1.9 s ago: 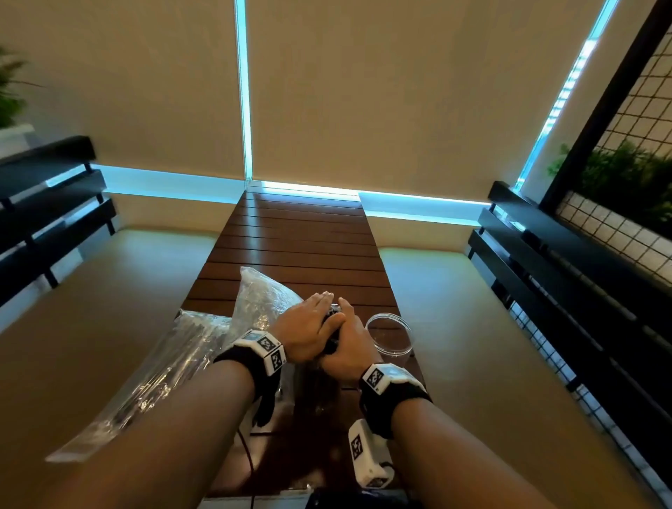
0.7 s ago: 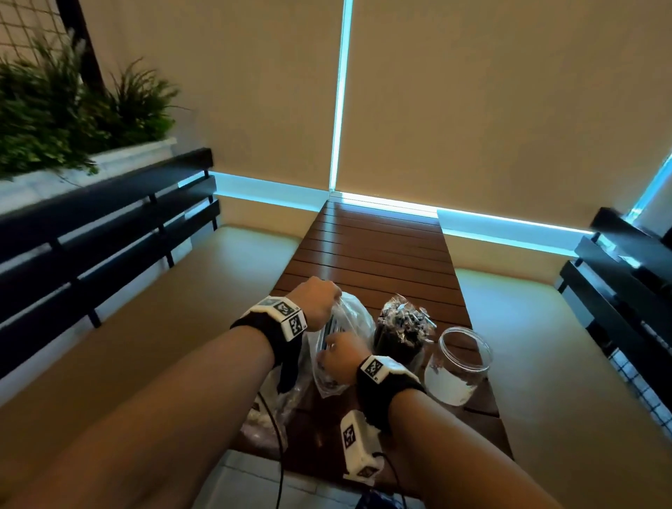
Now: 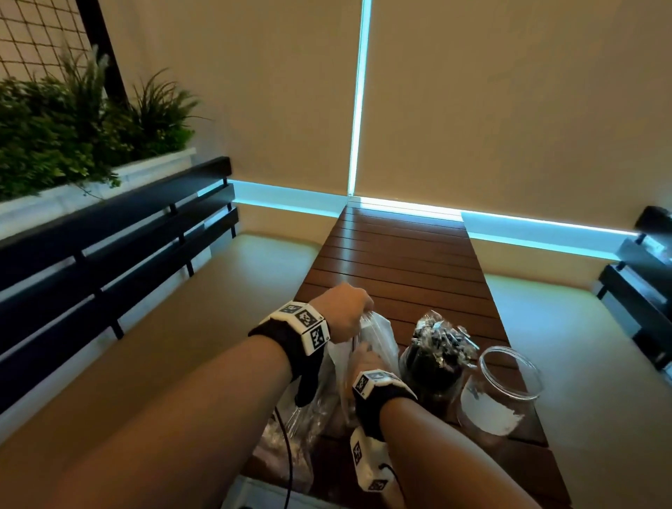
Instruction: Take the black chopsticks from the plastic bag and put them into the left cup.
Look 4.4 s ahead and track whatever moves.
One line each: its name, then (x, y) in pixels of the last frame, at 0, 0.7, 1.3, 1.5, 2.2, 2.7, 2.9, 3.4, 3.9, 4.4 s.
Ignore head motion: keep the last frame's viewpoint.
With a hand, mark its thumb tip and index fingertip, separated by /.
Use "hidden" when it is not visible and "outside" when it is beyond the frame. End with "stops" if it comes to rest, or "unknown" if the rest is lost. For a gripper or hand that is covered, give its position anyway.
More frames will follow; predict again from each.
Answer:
thin clear plastic bag for black chopsticks: (370, 341) (353, 332) (379, 318) stops
bundle of wrapped black chopsticks: hidden (363, 300) (412, 237) (398, 229) (435, 193) (435, 238) (427, 267) (405, 285) (403, 282) (429, 321)
left hand: (353, 316)/(368, 314) (341, 284)/(343, 279) (389, 201)/(411, 236) (428, 187)/(417, 210) (488, 136)/(459, 165) (475, 231)/(448, 257) (459, 271)/(437, 290) (432, 270)/(423, 294) (422, 269)/(420, 284) (457, 330)/(442, 330)
right hand: (347, 377)/(365, 338) (377, 323)/(384, 326) (418, 291)/(430, 277) (399, 288)/(415, 277) (482, 252)/(421, 263) (443, 320)/(452, 288) (413, 370)/(444, 310) (420, 357)/(441, 326) (425, 356)/(445, 326) (426, 353)/(442, 331)

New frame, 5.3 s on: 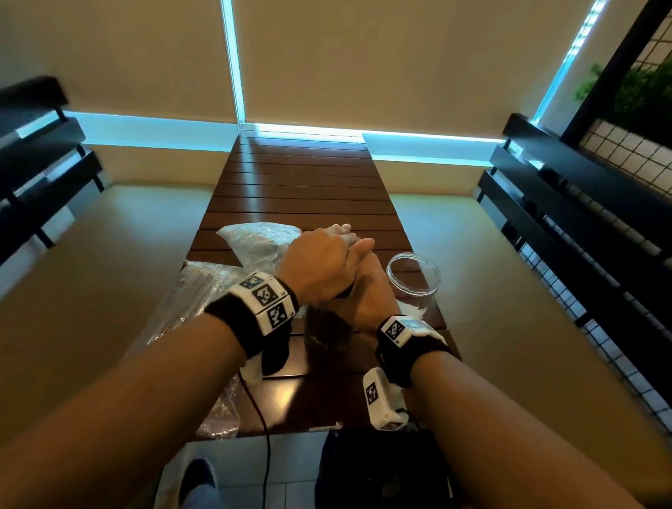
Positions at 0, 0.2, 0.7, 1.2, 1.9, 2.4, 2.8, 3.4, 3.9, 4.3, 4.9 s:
thin clear plastic bag for black chopsticks: (260, 246) (260, 246) (260, 246) (255, 239) (219, 210) (220, 213) (228, 222) (220, 234) (195, 215) stops
bundle of wrapped black chopsticks: hidden hidden hidden hidden hidden hidden (229, 252) (251, 195) (237, 133) (209, 59) (269, 116)
left hand: (369, 240)/(358, 245) (367, 266)/(350, 233) (297, 278)/(294, 223) (247, 228)/(256, 233) (232, 235)/(255, 225) (231, 237)/(249, 223) (209, 215)/(219, 210) (232, 252)/(225, 248) (258, 81)/(260, 104) outside/(224, 4) (318, 63)/(296, 89)
right hand: (310, 297)/(340, 246) (318, 288)/(346, 237) (305, 283)/(348, 225) (259, 293)/(256, 287) (236, 278)/(250, 272) (237, 268)/(243, 259) (216, 269)/(237, 287) (262, 254)/(274, 267) (269, 211)/(283, 225) (312, 160)/(267, 194) (313, 211)/(303, 185)

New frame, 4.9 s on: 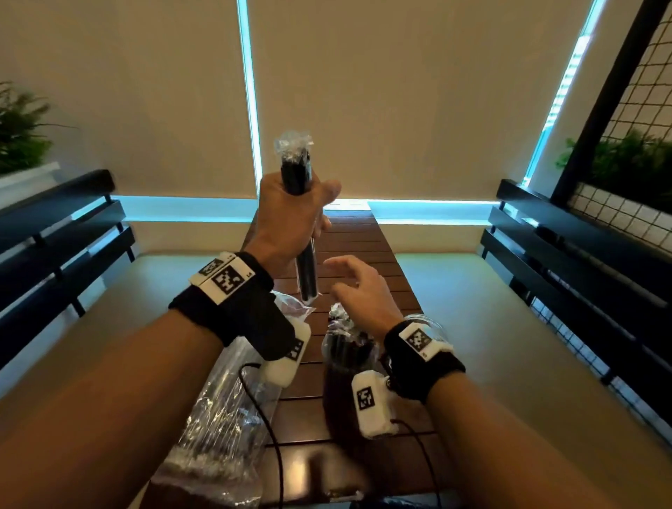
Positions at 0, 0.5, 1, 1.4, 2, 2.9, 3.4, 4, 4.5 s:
bundle of wrapped black chopsticks: (300, 220) (319, 280) (295, 279) (287, 282) (300, 277) hidden hidden hidden hidden
clear cup holding black chopsticks: (348, 352) (348, 352) (348, 352) (348, 352) (348, 352) (348, 352) (348, 352) (326, 353) (325, 341)
left hand: (335, 183)/(321, 204) (342, 251)/(332, 267) (301, 240)/(298, 250) (289, 245)/(284, 253) (312, 254)/(314, 266) (355, 281)/(339, 300) (360, 310)/(344, 287) (321, 303)/(330, 306) (323, 294)/(326, 306)
right hand: (331, 285)/(322, 263) (330, 361)/(346, 299) (325, 333)/(345, 308) (332, 324)/(348, 308) (316, 341)/(341, 299) (316, 347)/(356, 280) (324, 340)/(343, 302) (314, 317)/(322, 290) (316, 316)/(326, 298)

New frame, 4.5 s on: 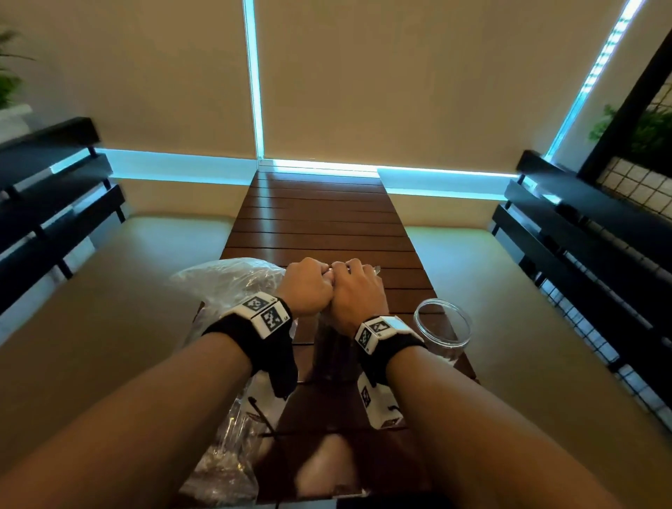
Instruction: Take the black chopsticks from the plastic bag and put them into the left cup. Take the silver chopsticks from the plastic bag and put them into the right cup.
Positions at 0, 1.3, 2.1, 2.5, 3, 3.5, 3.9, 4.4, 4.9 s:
clear zip bag of silver chopsticks: (226, 420) (226, 420) (220, 368) (253, 364) (284, 312) (284, 341) (291, 344) (289, 348) (296, 327)
clear cup holding black chopsticks: (336, 331) (326, 303) (346, 297) stops
left hand: (332, 272)/(335, 286) (313, 308)/(294, 319) (219, 424)/(227, 409) (262, 333)/(255, 337) (252, 250)/(249, 260) (276, 268)/(268, 280) (266, 280)/(265, 286) (268, 290)/(268, 292) (295, 254)/(297, 266)
right hand: (322, 296)/(335, 275) (305, 275)/(331, 243) (249, 424)/(249, 407) (282, 301)/(299, 310) (287, 240)/(308, 262) (274, 253)/(305, 254) (267, 294)/(308, 287) (293, 296)/(308, 296) (284, 270)/(291, 284)

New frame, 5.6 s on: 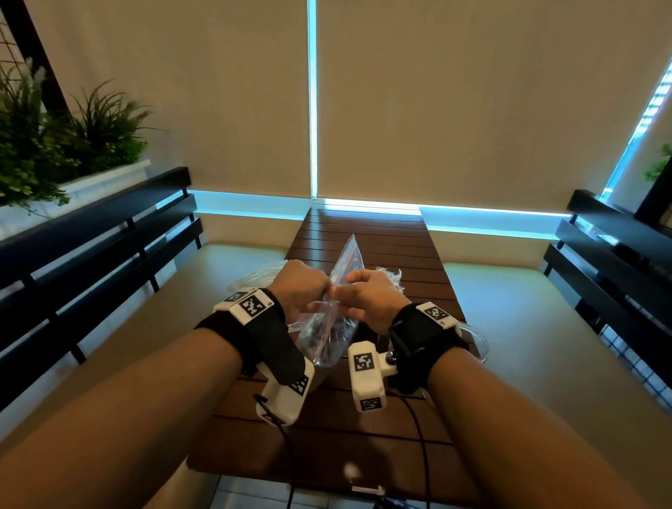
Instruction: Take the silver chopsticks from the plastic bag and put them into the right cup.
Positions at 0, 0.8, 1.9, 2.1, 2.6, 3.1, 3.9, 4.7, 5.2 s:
clear zip bag of silver chopsticks: (331, 320) (338, 323) (330, 338) (323, 354) (302, 358) (305, 349) (315, 332) (326, 333) (333, 337)
bundle of wrapped silver chopsticks: hidden hidden hidden hidden hidden hidden (329, 294) (346, 257) (391, 240)
left hand: (332, 292)/(336, 291) (324, 268)/(327, 289) (296, 293)/(291, 271) (324, 299)/(318, 280) (311, 321)/(307, 276) (312, 330)/(311, 278) (332, 306)/(334, 287) (353, 283)/(351, 290) (368, 307)/(355, 285)
right hand: (330, 297)/(343, 281) (365, 286)/(366, 275) (373, 276)/(388, 257) (320, 285)/(324, 278) (307, 326)/(319, 300) (309, 298)/(315, 302) (324, 279)/(330, 282) (323, 262)/(343, 248) (392, 194)/(389, 212)

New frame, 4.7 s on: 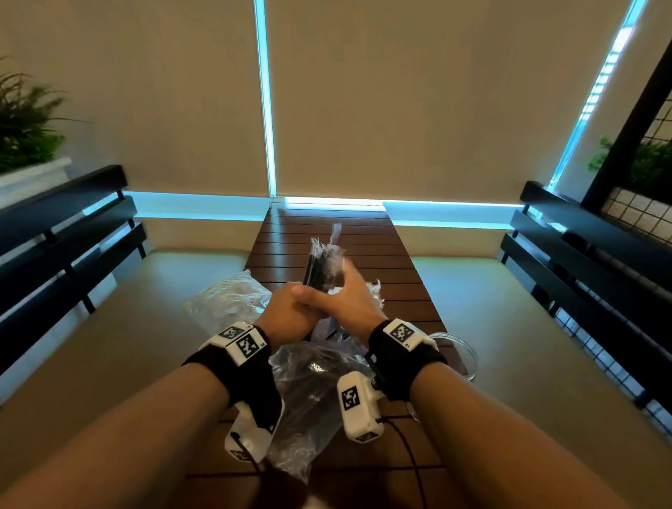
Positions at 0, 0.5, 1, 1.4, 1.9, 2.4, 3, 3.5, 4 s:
clear zip bag of silver chopsticks: (310, 394) (317, 389) (317, 367) (348, 404) stops
bundle of wrapped silver chopsticks: (320, 275) (373, 253) (477, 204) (543, 156) (535, 194) (505, 216) (477, 224) (484, 212) (467, 217)
left hand: (331, 305)/(329, 312) (349, 331)/(331, 303) (298, 297)/(300, 290) (321, 258)/(317, 244) (367, 233)/(398, 272) (410, 245)/(416, 262) (373, 219)/(410, 271) (367, 218)/(417, 258) (369, 224)/(398, 257)
right hand: (294, 286)/(316, 264) (372, 199)/(369, 220) (513, 132)/(516, 146) (591, 73)/(587, 91) (587, 121)/(598, 139) (551, 143)/(544, 158) (509, 159)/(562, 155) (478, 171)/(486, 179) (428, 198)/(441, 210)

